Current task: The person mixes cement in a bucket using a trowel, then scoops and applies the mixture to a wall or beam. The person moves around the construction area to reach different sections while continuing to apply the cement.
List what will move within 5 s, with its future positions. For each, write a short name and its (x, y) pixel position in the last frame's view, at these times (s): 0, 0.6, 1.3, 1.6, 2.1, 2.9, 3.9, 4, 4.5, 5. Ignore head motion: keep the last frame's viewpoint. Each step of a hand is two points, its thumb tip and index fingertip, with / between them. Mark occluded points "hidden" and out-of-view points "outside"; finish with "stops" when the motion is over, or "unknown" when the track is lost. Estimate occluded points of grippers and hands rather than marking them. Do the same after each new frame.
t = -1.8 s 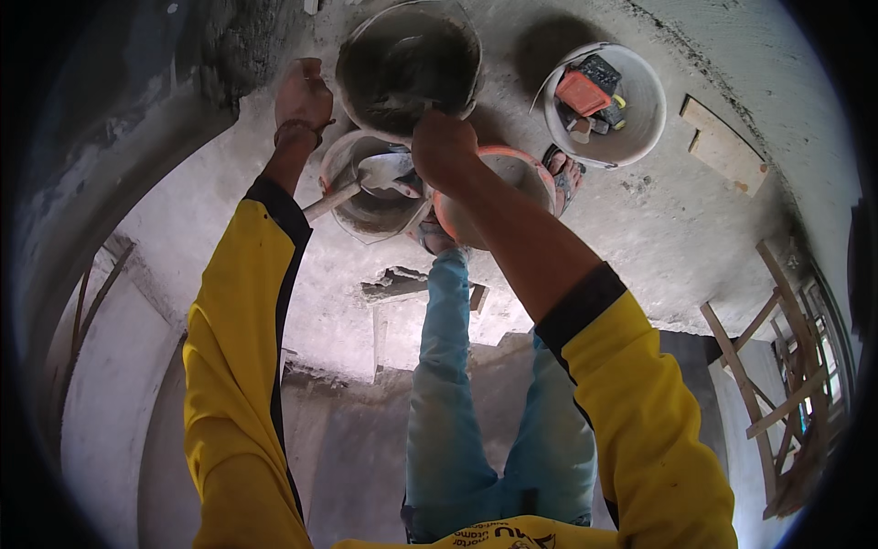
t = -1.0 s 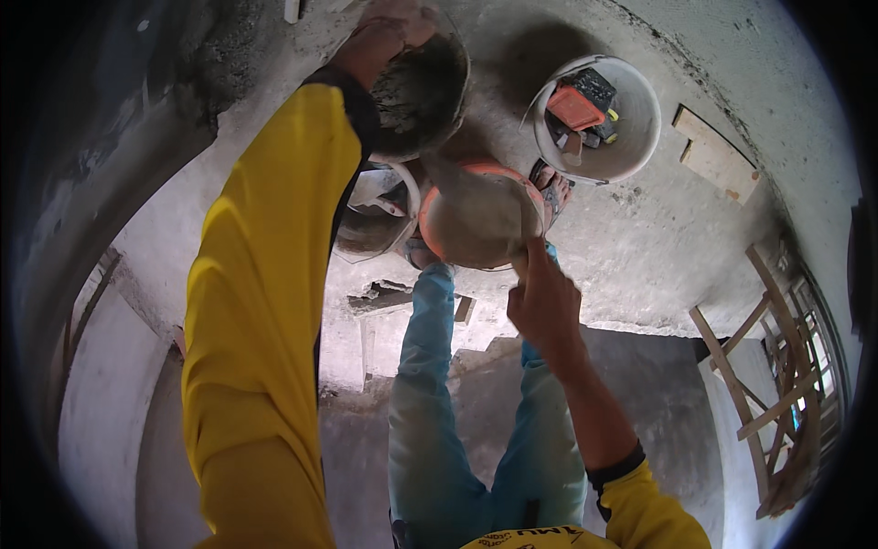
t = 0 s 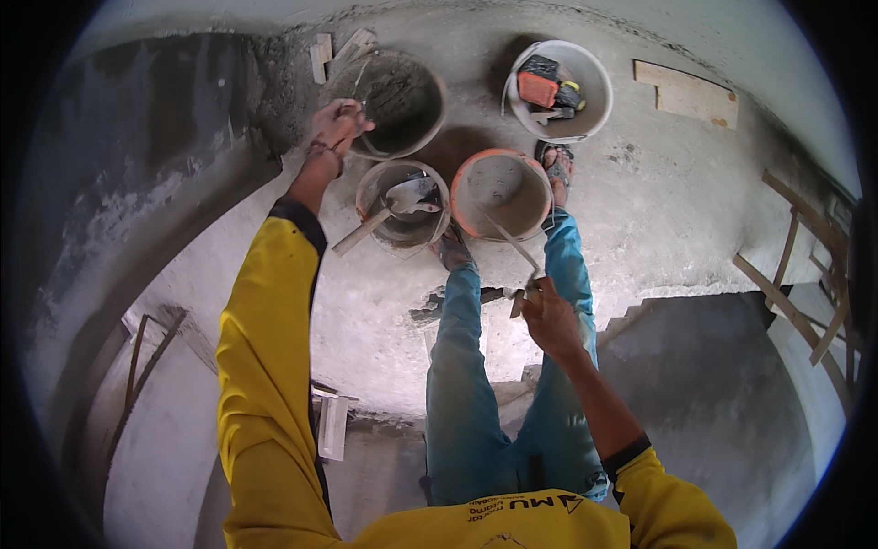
grey bucket of cement mortar: (390, 104) (384, 112) (394, 122) (402, 110) (407, 113) (414, 113) (402, 128) (395, 132) stops
steel trowel with yellowish handle: (519, 250) (404, 99) (421, 110) (409, 101) (427, 109) (452, 115) (441, 99) (441, 100) (431, 108) (427, 104)
trowel with long wooden handle: (394, 205) (394, 205) (394, 205) (394, 205) (394, 205) (394, 205) (394, 205) (394, 205) (397, 205) (376, 221)
left hand: (354, 99)/(362, 106) (333, 137)/(336, 139) (365, 154)/(354, 150) (372, 132)/(362, 125) (382, 134)/(371, 126) (390, 129)/(376, 117) (368, 136)/(352, 124) (361, 152)/(342, 144) (377, 219)/(368, 220) (372, 241)/(365, 251)
right hand: (526, 301)/(534, 286) (413, 124)/(418, 120) (440, 128)/(439, 119) (427, 113)/(438, 121) (452, 102)/(458, 102) (478, 112)/(476, 106) (464, 105)/(466, 102) (457, 108)/(455, 99) (458, 128)/(461, 115) (451, 134)/(455, 118)

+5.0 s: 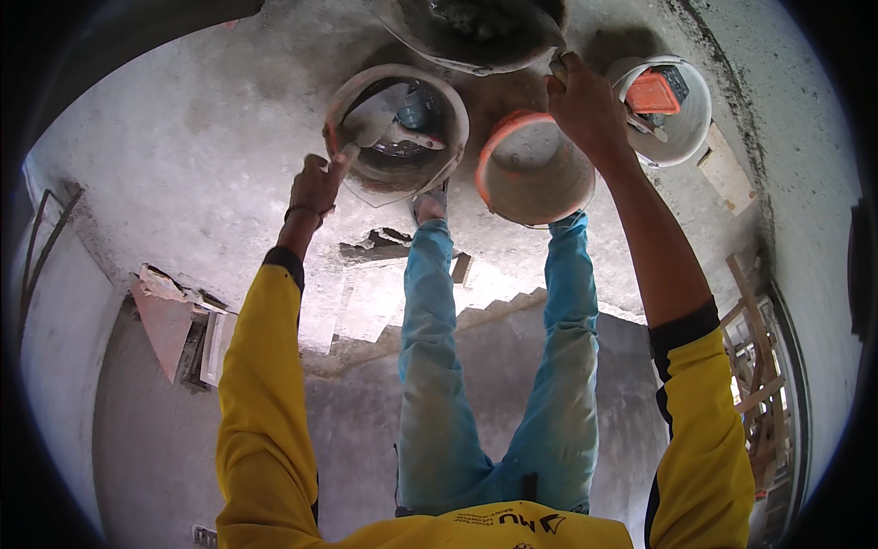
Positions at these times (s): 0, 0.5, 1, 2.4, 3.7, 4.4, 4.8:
grey bucket of cement mortar: (473, 25) (473, 25) (473, 25) (479, 31) (526, 88) (646, 259) (646, 264)
steel trowel with yellowish handle: (540, 25) (538, 38) (530, 40) (518, 33) (568, 124) (672, 264) (627, 265)
trowel with long wooden handle: (365, 132) (365, 135) hidden (361, 183) (361, 183) hidden hidden
left hand: (341, 155)/(323, 164) (375, 148)/(348, 130) (408, 122)/(409, 112) (406, 6)/(399, 18) (478, 93)/(451, 63) (662, 252)/(652, 240) (668, 266)/(670, 255)
right hand: (552, 79)/(562, 63) (548, 87)/(557, 69) (538, 82)/(547, 70) (534, 56)/(531, 55) (567, 198)/(583, 172) (660, 292)/(671, 284) (619, 276)/(617, 271)

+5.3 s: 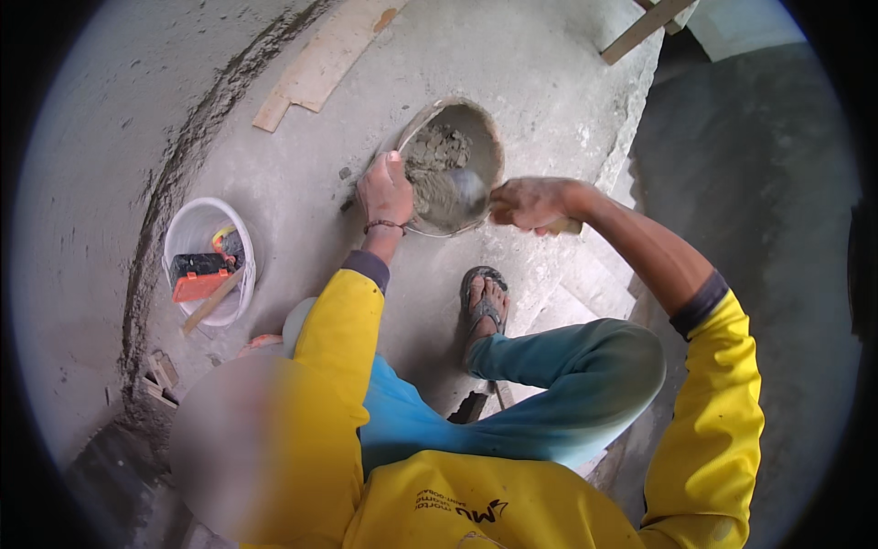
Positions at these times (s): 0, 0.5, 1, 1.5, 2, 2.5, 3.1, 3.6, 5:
grey bucket of cement mortar: (447, 167) (423, 188) (423, 181) (435, 186) (421, 175) (422, 190) (425, 198) (430, 199) (447, 218)
steel trowel with yellowish handle: (473, 191) (468, 168) (408, 165) (438, 145) (449, 204) (556, 137) (495, 157) (501, 168) (470, 257)
left hand: (396, 153)/(395, 162) (358, 152)/(367, 161) (360, 142)/(376, 152) (362, 144)/(373, 156) (357, 123)/(350, 143) (442, 131)/(423, 146) (358, 154)/(349, 157) (366, 148)/(358, 160) (381, 165)/(394, 182)
right hand: (497, 214)/(504, 215) (501, 187)/(501, 188) (450, 210)/(450, 203) (465, 168)/(471, 166) (486, 224)/(485, 217) (584, 196)/(587, 201) (542, 204)/(548, 190) (545, 214)/(551, 198) (510, 261)/(519, 258)

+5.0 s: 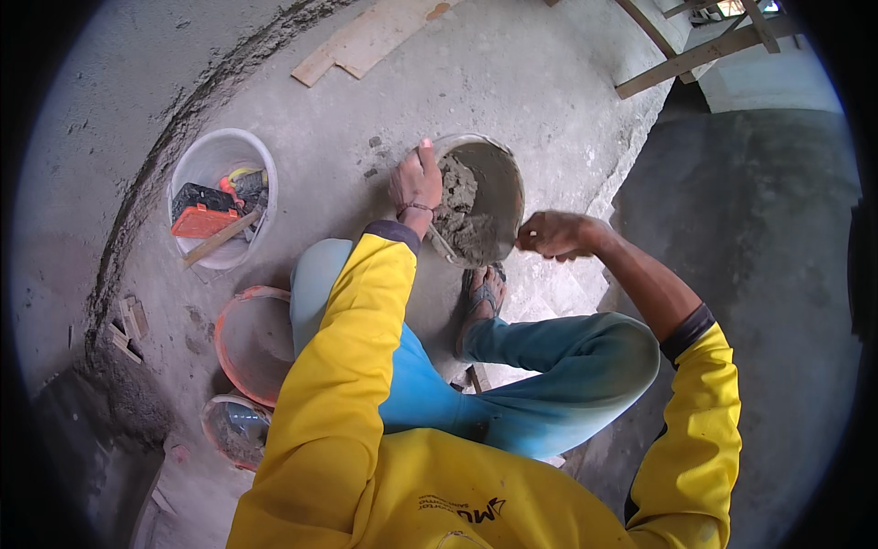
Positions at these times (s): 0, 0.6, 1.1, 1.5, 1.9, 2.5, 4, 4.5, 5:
grey bucket of cement mortar: (469, 199) (452, 188) (461, 195) (482, 213) (471, 201) (472, 207) (495, 216) (474, 217) (477, 210)
steel trowel with yellowish handle: (487, 237) (485, 188) (462, 218) (487, 218) (473, 199) (482, 227) (503, 181) (476, 270) (519, 206)
left hand: (421, 138)/(422, 159) (383, 134)/(389, 149) (411, 127)/(413, 144) (446, 144)/(434, 170) (423, 137)/(420, 161) (423, 143)/(425, 159) (464, 154)/(454, 176) (424, 159)/(423, 182) (422, 153)/(425, 180)
right hand: (525, 245)/(530, 245) (515, 210)/(517, 206) (503, 229)/(504, 222) (504, 242)/(505, 246) (494, 224)/(495, 221) (486, 251)/(485, 243) (528, 207)/(529, 201) (469, 266)/(473, 280) (549, 228)/(552, 220)

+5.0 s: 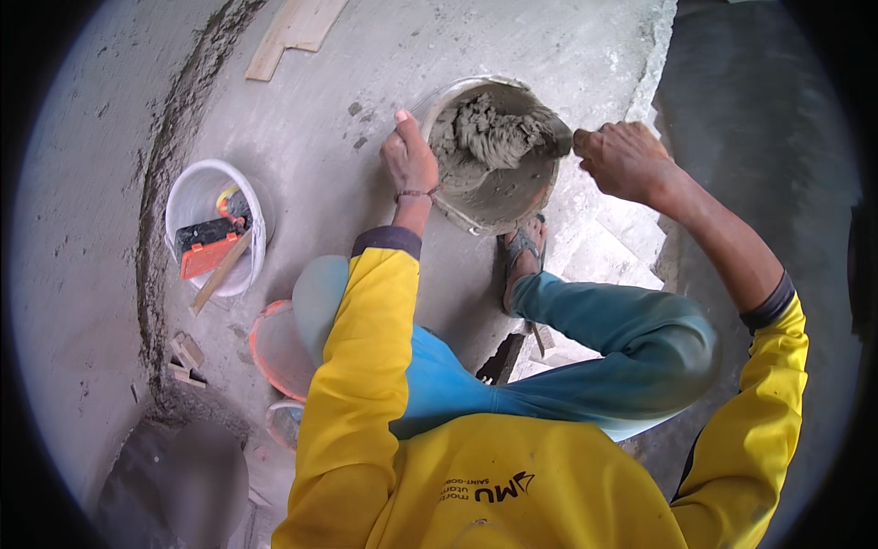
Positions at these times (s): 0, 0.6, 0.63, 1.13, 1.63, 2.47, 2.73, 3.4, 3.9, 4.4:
grey bucket of cement mortar: (490, 155) (517, 151) (510, 148) (496, 155) (487, 153) (508, 162) (496, 163) (503, 153) (491, 137) (500, 141)
steel trowel with yellowish handle: (540, 139) (525, 128) (514, 125) (535, 151) (515, 138) (536, 113) (535, 165) (524, 164) (505, 133) (533, 145)
left hand: (401, 109)/(422, 135) (429, 103)/(444, 131) (427, 101)/(442, 129) (418, 109)/(437, 130) (405, 108)/(424, 134) (446, 101)/(454, 127) (440, 105)/(451, 136) (420, 105)/(435, 133) (392, 111)/(421, 133) (405, 99)/(425, 122)
right hand: (583, 161)/(584, 149) (562, 144)/(559, 126) (550, 149)/(546, 130) (550, 170)/(552, 174) (580, 169)/(563, 145) (588, 146)/(588, 140) (563, 186)/(567, 185) (552, 172)/(550, 195) (560, 157)/(556, 152) (595, 178)/(584, 159)

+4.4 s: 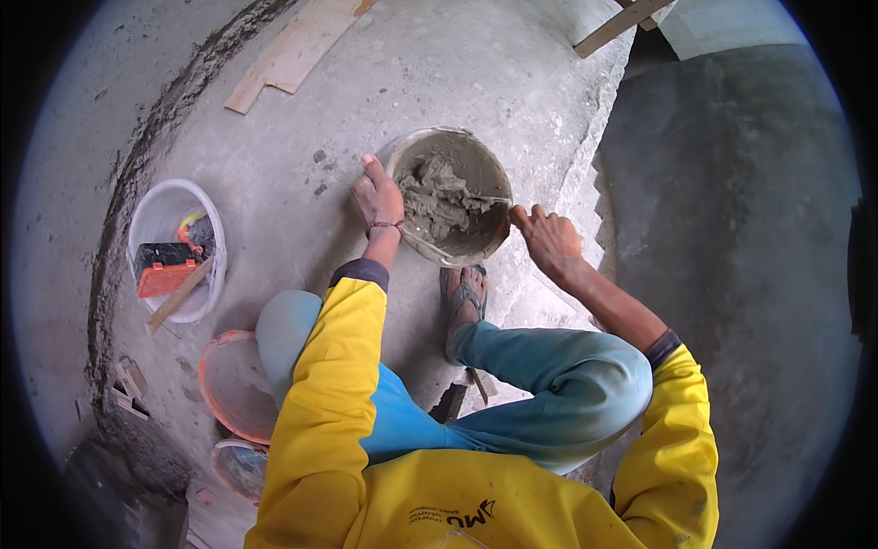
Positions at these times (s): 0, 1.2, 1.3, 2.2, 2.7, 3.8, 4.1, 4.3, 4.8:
grey bucket of cement mortar: (447, 196) (442, 202) (447, 202) (465, 201) (468, 203) (462, 218) (463, 215) (467, 212) (457, 210)
steel trowel with yellowish handle: (477, 200) (479, 249) (495, 256) (467, 179) (488, 214) (479, 249) (454, 255) (471, 224) (481, 246)
left hand: (367, 150)/(380, 175) (376, 137)/(377, 168) (372, 138)/(372, 167) (415, 133)/(420, 159) (417, 136)/(420, 162) (409, 155)/(411, 186) (400, 153)/(401, 187) (402, 152)/(403, 185) (386, 155)/(394, 186)
right hand: (533, 230)/(523, 213) (524, 271)/(522, 287) (542, 284)/(538, 295) (518, 211)/(517, 197) (516, 228)/(519, 225) (495, 249)/(491, 242) (467, 241)/(460, 266) (505, 228)/(501, 254) (506, 242)/(518, 253)

